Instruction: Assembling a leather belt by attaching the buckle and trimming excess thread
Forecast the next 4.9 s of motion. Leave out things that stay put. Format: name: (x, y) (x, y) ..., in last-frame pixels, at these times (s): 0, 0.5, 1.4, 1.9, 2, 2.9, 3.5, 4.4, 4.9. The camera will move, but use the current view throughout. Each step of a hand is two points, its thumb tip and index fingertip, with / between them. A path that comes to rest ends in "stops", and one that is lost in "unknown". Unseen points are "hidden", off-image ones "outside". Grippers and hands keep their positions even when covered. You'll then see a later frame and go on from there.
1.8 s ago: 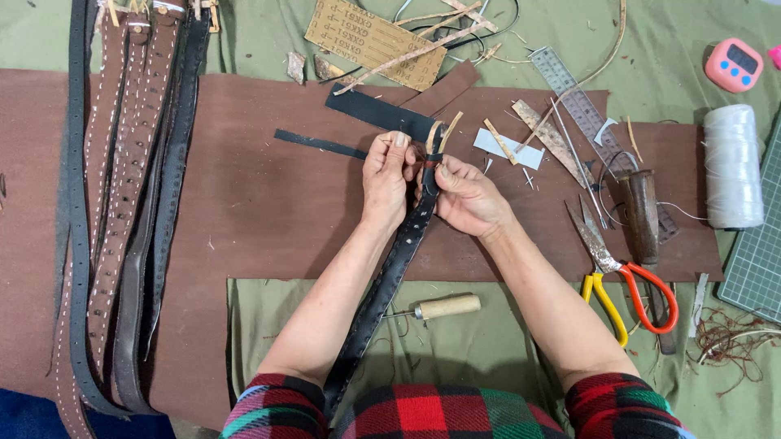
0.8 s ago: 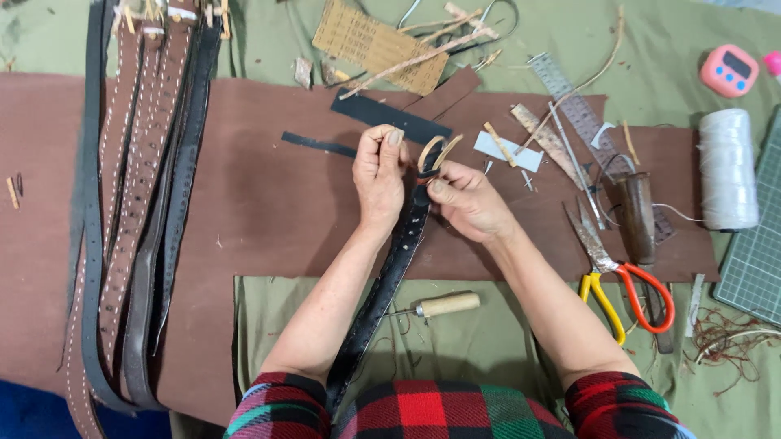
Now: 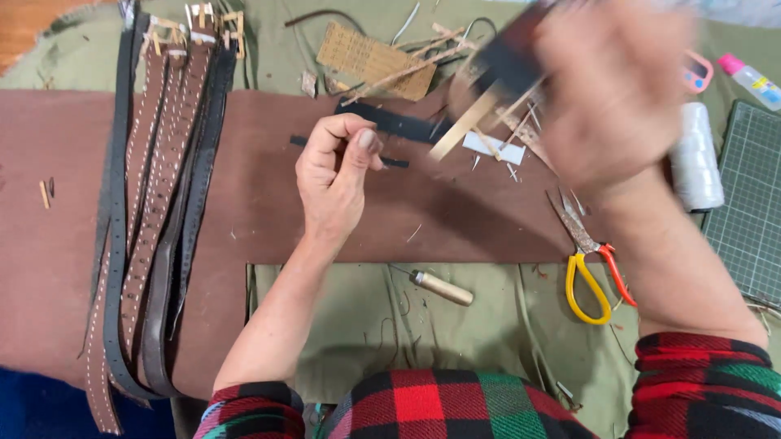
black leather belt with buckle: (506, 61) (501, 186) (509, 191) (509, 192) (509, 191) (508, 189) (505, 190) (513, 188) (517, 179)
left hand: (366, 133)/(369, 131) (377, 223)/(380, 216) (410, 207)/(411, 208) (400, 203)/(401, 203) (398, 199)/(395, 193) (414, 213)/(416, 211) (407, 204)/(415, 207) stops
right hand: (591, 68)/(554, 32) (429, 228)/(424, 219) (428, 238)/(429, 234) (442, 223)/(440, 220) (442, 219)/(439, 216) (441, 236)/(430, 234) (433, 235)/(425, 234) (438, 240)/(428, 235) (444, 204)/(435, 206)

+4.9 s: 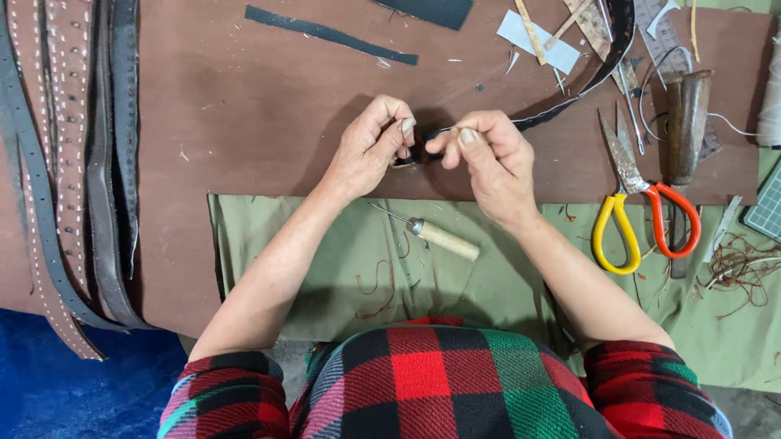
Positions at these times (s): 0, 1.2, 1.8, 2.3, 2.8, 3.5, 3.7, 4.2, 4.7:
black leather belt with buckle: (571, 100) (561, 101) (604, 90) (615, 86) (606, 82) (603, 92) stops
left hand: (408, 122)/(411, 130) (412, 115)/(414, 128) (422, 120)/(422, 116) (425, 134)/(433, 131) (428, 130)/(429, 140) (424, 134)/(423, 130) (420, 140)/(422, 132) (410, 137)/(425, 148) (414, 154)/(422, 158)
right hand: (462, 133)/(448, 134) (445, 125)/(435, 128) (466, 107)/(455, 111) (446, 120)/(445, 118) (431, 94)/(417, 59) (420, 161)/(423, 155) (424, 160)/(423, 154) (435, 136)/(420, 124) (454, 138)/(448, 135)

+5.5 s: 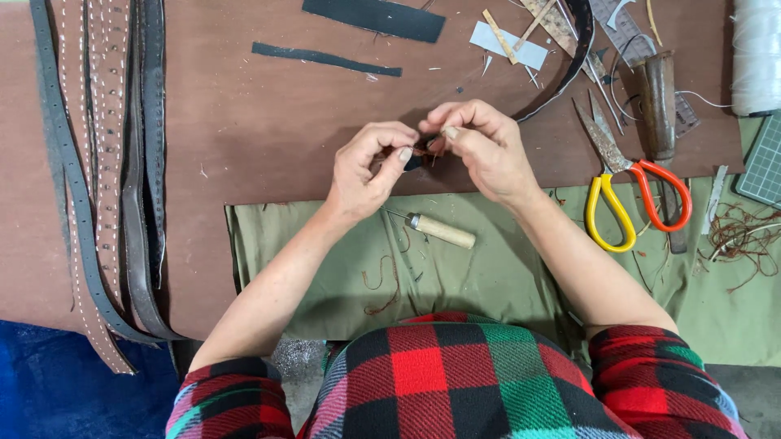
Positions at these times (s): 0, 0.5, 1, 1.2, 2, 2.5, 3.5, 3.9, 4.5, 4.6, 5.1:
black leather belt with buckle: (566, 83) (563, 83) (549, 93) (559, 81) (565, 86) stops
left hand: (407, 149)/(412, 144) (400, 137)/(408, 138) (408, 139)/(414, 140) (400, 135)/(407, 140) (403, 149)/(402, 150) (410, 155)/(406, 153) (396, 150)/(404, 143) (420, 144)/(421, 138) (424, 148)/(421, 137) (424, 144)/(424, 140) (402, 133)/(405, 136)
right hand: (446, 129)/(444, 135) (445, 129)/(445, 132) (437, 146)/(431, 148) (439, 143)/(432, 144) (438, 161)/(438, 146) (432, 160)/(431, 147) (420, 157)/(418, 153) (421, 157)/(421, 154) (422, 153)/(422, 152) (422, 151)/(422, 150) (433, 139)/(432, 138)

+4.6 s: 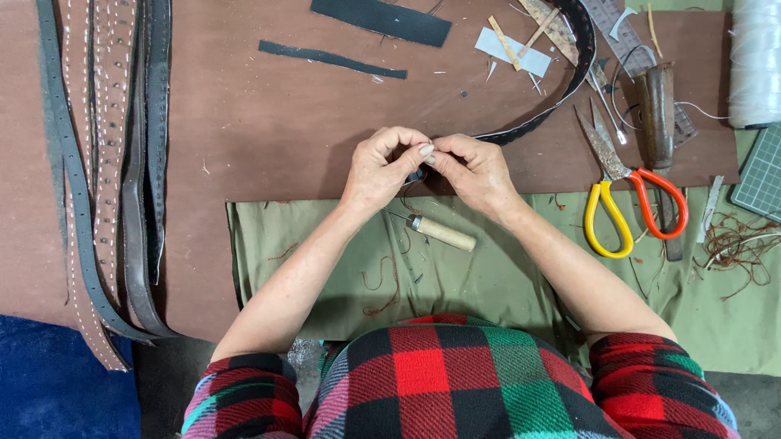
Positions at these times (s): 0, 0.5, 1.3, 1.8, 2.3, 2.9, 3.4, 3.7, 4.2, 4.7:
left hand: (428, 146)/(427, 142) (406, 135)/(409, 137) (420, 147)/(420, 146) (415, 146)/(415, 143) (402, 153)/(406, 140) (401, 151)/(417, 152) (403, 148)/(416, 141) (404, 148)/(417, 143) (402, 151)/(414, 144) (382, 156)/(395, 152)
right hand: (426, 153)/(425, 152) (437, 141)/(435, 140) (431, 129)/(420, 118) (427, 149)/(423, 145) (430, 142)/(421, 138) (421, 146)/(413, 141) (425, 151)/(418, 141) (419, 149)/(416, 146) (423, 155)/(419, 151) (444, 142)/(441, 142)

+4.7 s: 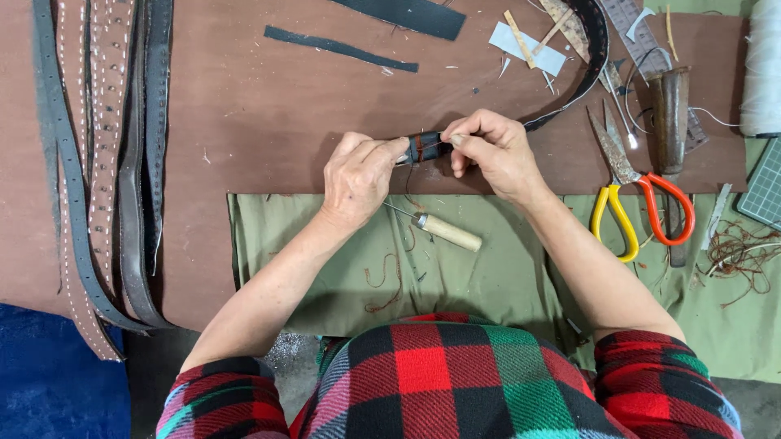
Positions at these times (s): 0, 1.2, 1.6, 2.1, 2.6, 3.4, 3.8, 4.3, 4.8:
black leather belt with buckle: (582, 90) (582, 93) (580, 93) (590, 82) (595, 85) (595, 83) stops
left hand: (390, 151)/(404, 147) (404, 141)/(405, 149) (402, 144)/(401, 151) (407, 144)/(404, 135) (425, 154)/(425, 148) (410, 138)/(413, 131) (399, 132)/(407, 131) (399, 133)/(409, 136) (392, 127)/(400, 126)
right hand: (454, 139)/(451, 139) (442, 131)/(440, 141) (443, 137)/(440, 148) (450, 141)/(447, 140) (427, 145)/(421, 136) (421, 150)/(418, 150) (423, 124)/(404, 112) (411, 130)/(406, 124) (425, 115)/(422, 118)

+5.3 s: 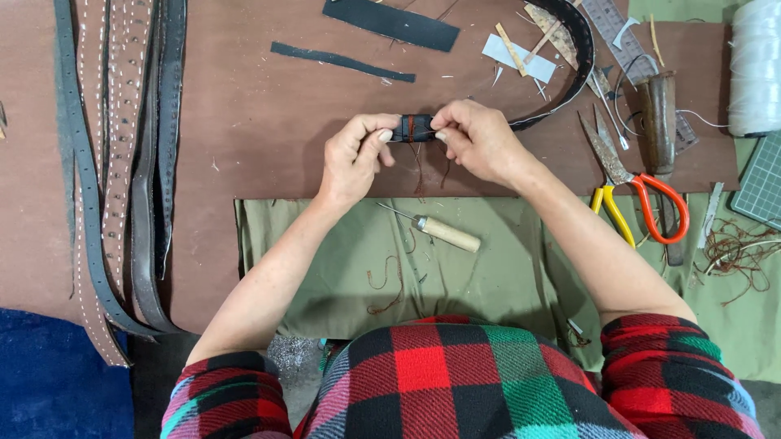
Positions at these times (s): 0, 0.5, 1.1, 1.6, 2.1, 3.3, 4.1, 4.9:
black leather belt with buckle: (578, 83) (581, 74) (597, 69) (607, 64) (608, 67) (597, 72) (599, 86) (575, 77)
left hand: (385, 130)/(397, 124) (388, 126)/(398, 124) (371, 119)/(375, 114) (425, 130)/(420, 126) (422, 101)/(426, 105) (432, 133)/(429, 134) (436, 128)/(425, 94) (424, 133)/(425, 142)
right hand: (444, 131)/(437, 128) (428, 107)/(429, 128) (450, 97)/(447, 117) (460, 86)/(456, 110) (462, 83)/(457, 110) (484, 133)/(484, 131) (448, 131)/(450, 130) (610, 214)/(637, 160)

